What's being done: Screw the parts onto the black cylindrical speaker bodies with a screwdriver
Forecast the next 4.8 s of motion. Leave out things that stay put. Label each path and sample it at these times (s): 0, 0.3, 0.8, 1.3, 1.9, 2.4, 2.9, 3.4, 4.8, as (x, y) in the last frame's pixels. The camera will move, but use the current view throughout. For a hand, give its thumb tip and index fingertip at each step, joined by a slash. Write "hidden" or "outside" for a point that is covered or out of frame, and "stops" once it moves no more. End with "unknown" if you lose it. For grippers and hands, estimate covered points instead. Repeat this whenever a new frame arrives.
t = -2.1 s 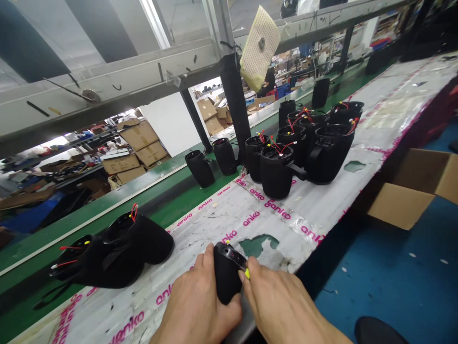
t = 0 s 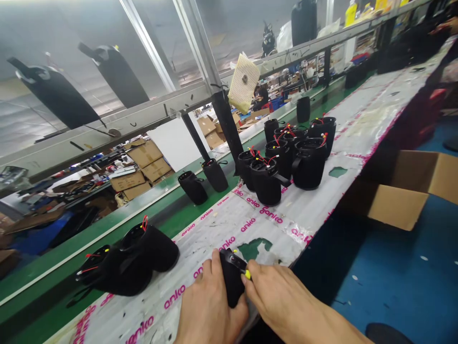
black and yellow utility knife: (247, 273) (249, 274) (246, 272) (269, 250) (250, 278) (250, 279) (249, 282) (246, 279) (219, 280)
black cylindrical speaker body: (233, 279) (234, 281) (235, 281) (220, 287) (226, 276) (226, 275) (229, 276) (227, 273) (195, 284)
left hand: (232, 289)/(215, 250) (232, 289)/(216, 252) (234, 291)/(216, 251) (227, 285)/(218, 253) (226, 290)/(216, 248) (227, 289)/(216, 248) (230, 289)/(214, 247) (229, 286)/(212, 246) (204, 277)/(179, 249)
right hand: (250, 277)/(250, 284) (255, 282)/(252, 283) (264, 290)/(252, 287) (255, 257)/(255, 271) (250, 281)/(251, 288) (250, 280)/(253, 289) (255, 285)/(252, 285) (252, 283)/(248, 282) (225, 283)/(219, 288)

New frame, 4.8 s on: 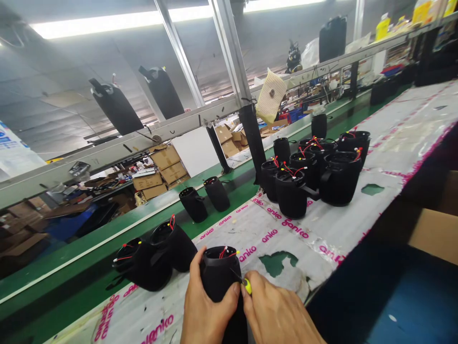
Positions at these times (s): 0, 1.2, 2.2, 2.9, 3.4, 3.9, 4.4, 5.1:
black and yellow utility knife: (247, 285) (256, 288) (265, 275) (265, 276) (263, 273) (263, 276) (265, 281) (262, 277)
black cylindrical speaker body: (222, 285) (223, 292) (241, 284) (243, 287) (238, 284) stops
left hand: (231, 278)/(205, 248) (228, 276)/(203, 250) (247, 284)/(230, 243) (249, 287)/(231, 244) (245, 285)/(227, 244) (247, 286)/(228, 244) (246, 286)/(224, 247) (245, 286)/(224, 246)
right hand: (253, 288)/(246, 292) (255, 290)/(252, 289) (274, 276)/(267, 278) (278, 283)/(273, 286) (260, 275)/(264, 278) (273, 276)/(268, 280) (283, 282)/(268, 279) (269, 281)/(265, 286)

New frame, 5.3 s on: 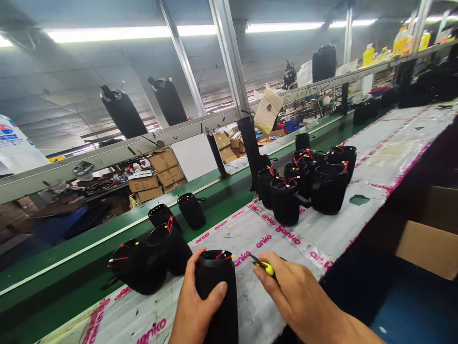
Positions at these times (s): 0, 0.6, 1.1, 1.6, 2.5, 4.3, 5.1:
black and yellow utility knife: (268, 269) (228, 288) (228, 289) (228, 287) (228, 285) (203, 218) (184, 208)
black cylindrical speaker body: (218, 291) (204, 304) (206, 302) (205, 301) (204, 301) (92, 293) (92, 293)
black cylindrical speaker body: (162, 216) (162, 216) (162, 216) (162, 216) (162, 216) (162, 216) (125, 221)
black cylindrical speaker body: (191, 210) (191, 210) (191, 210) (191, 210) (191, 210) (191, 210) (181, 213)
left hand: (225, 278)/(207, 251) (203, 286)/(188, 257) (209, 285)/(192, 255) (214, 287)/(195, 256) (210, 288)/(195, 255) (43, 294)/(18, 290) (129, 224)/(126, 227)
right hand: (259, 272)/(256, 276) (229, 288)/(227, 291) (236, 285)/(230, 287) (247, 284)/(232, 283) (238, 280)/(230, 285) (191, 225)/(194, 223) (185, 214)/(189, 206)

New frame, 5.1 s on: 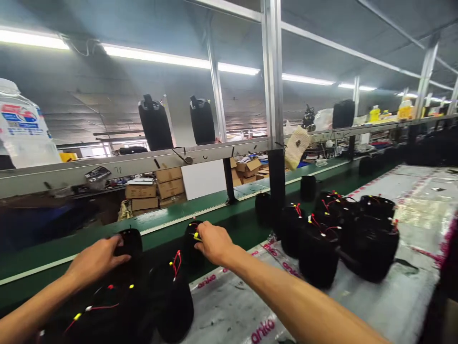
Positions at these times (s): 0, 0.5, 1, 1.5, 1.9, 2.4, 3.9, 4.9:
black and yellow utility knife: (197, 236) (272, 227) (297, 253) (319, 319) outside outside outside outside
black cylindrical speaker body: (130, 246) (186, 238) (248, 337) (266, 333) (291, 343) (292, 342) outside (278, 342)
black cylindrical speaker body: (194, 244) (276, 244) (279, 239) stops
left hand: (127, 244)/(121, 248) (184, 260)/(168, 254) outside/(225, 280) (287, 327)/(259, 277) outside/(285, 301) outside/(296, 309) outside/(291, 313) outside/(280, 308)
right hand: (197, 245)/(201, 234) (272, 233)/(273, 224) (295, 259)/(293, 255) (320, 331)/(308, 321) outside outside outside outside

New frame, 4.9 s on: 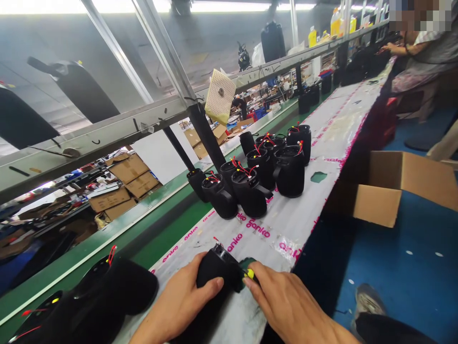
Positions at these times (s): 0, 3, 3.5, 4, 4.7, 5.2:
black and yellow utility knife: (250, 273) hidden (205, 242) (176, 194) (227, 258) (247, 292)
black cylindrical speaker body: (218, 277) (185, 244) (152, 243) (144, 244) (147, 250) (147, 250)
black cylindrical speaker body: (198, 183) (198, 183) (198, 183) (180, 205) (199, 275) (215, 295)
left hand: (219, 277)/(214, 255) (188, 255)/(154, 230) (153, 250)/(141, 244) (148, 255)/(132, 238) (197, 302)/(190, 249) (216, 313)/(207, 262)

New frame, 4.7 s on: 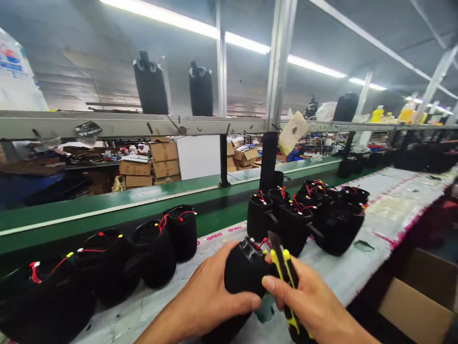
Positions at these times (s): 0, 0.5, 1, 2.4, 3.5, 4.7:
black and yellow utility knife: (288, 272) (284, 319) (275, 321) (272, 305) (266, 307) (287, 290)
black cylindrical speaker body: (245, 275) (243, 303) (242, 303) (244, 297) stops
left hand: (255, 298)/(246, 247) (252, 321)/(242, 268) (255, 319)/(242, 269) (255, 320)/(242, 267) (256, 323)/(244, 268) (254, 322)/(239, 267)
right hand: (264, 270)/(262, 265) (289, 330)/(278, 321) (278, 331)/(274, 333) (293, 340)/(277, 307) (271, 319)/(267, 320) (284, 298)/(277, 310)

